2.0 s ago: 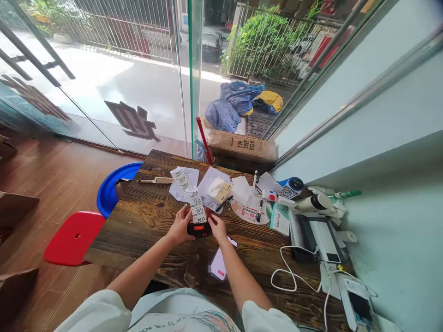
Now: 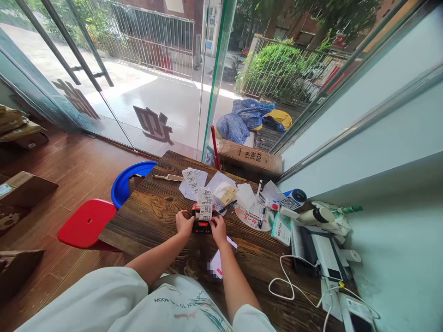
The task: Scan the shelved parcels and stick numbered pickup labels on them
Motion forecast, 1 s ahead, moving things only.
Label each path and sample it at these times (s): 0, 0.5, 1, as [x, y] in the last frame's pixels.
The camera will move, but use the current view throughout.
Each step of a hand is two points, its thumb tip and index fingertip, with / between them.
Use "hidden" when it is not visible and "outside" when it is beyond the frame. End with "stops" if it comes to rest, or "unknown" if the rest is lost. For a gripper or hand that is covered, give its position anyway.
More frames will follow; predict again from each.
left hand: [193, 214]/[190, 207] [191, 223]/[201, 215] [199, 214]/[199, 210]
right hand: [208, 217]/[209, 219] [210, 218]/[212, 213] [225, 233]/[231, 223]

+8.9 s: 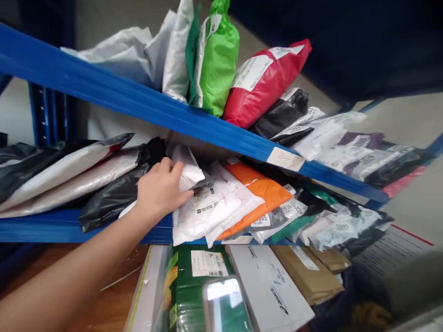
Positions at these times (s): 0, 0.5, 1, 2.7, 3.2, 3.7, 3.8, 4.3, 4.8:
smartphone: hidden [201, 253] [201, 241] hidden hidden [239, 273] [230, 252] [222, 239] [220, 233]
pale pink padded parcel: [181, 177] [176, 176] [176, 176] [160, 194] stops
flat dark grey parcel: [204, 184] [201, 173] [199, 173] [186, 199] [186, 199] [180, 195] stops
white parcel with shipping label: [202, 212] [202, 212] [202, 212] [224, 209] [216, 210] [206, 198] [204, 198] stops
left hand: [187, 188]/[179, 171] [178, 179]/[171, 165] [180, 180]/[171, 164] [215, 226]/[224, 213] [202, 224]/[204, 202] [189, 212]/[186, 194] [189, 210]/[185, 194] stops

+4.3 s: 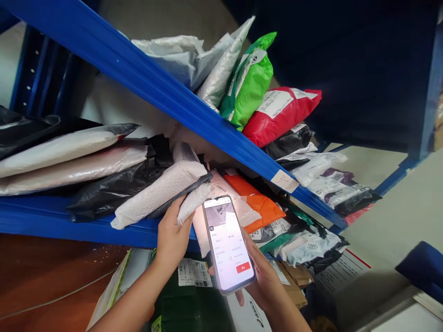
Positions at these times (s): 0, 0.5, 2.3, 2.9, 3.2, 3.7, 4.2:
smartphone: [228, 243] [227, 238] [236, 300] [209, 243] [209, 243] [209, 244] [211, 263]
flat dark grey parcel: [184, 193] [185, 192] [166, 208] hidden hidden hidden hidden
white parcel with shipping label: [194, 201] [193, 201] [208, 210] [189, 213] [190, 212] [190, 213] [196, 207]
left hand: [192, 209]/[189, 195] [193, 210]/[189, 195] [198, 220]/[193, 195] stops
right hand: [243, 234]/[226, 217] [238, 237]/[226, 217] [254, 308]/[235, 261] [215, 251]/[215, 218] [215, 252]/[215, 216] [215, 254]/[216, 217] [219, 284]/[223, 234]

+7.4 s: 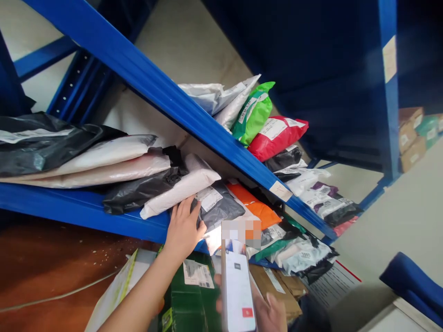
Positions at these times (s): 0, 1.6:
smartphone: [237, 284] [209, 229]
flat dark grey parcel: [218, 207] [229, 203]
right hand: [259, 282]/[225, 257] [218, 235]/[209, 209]

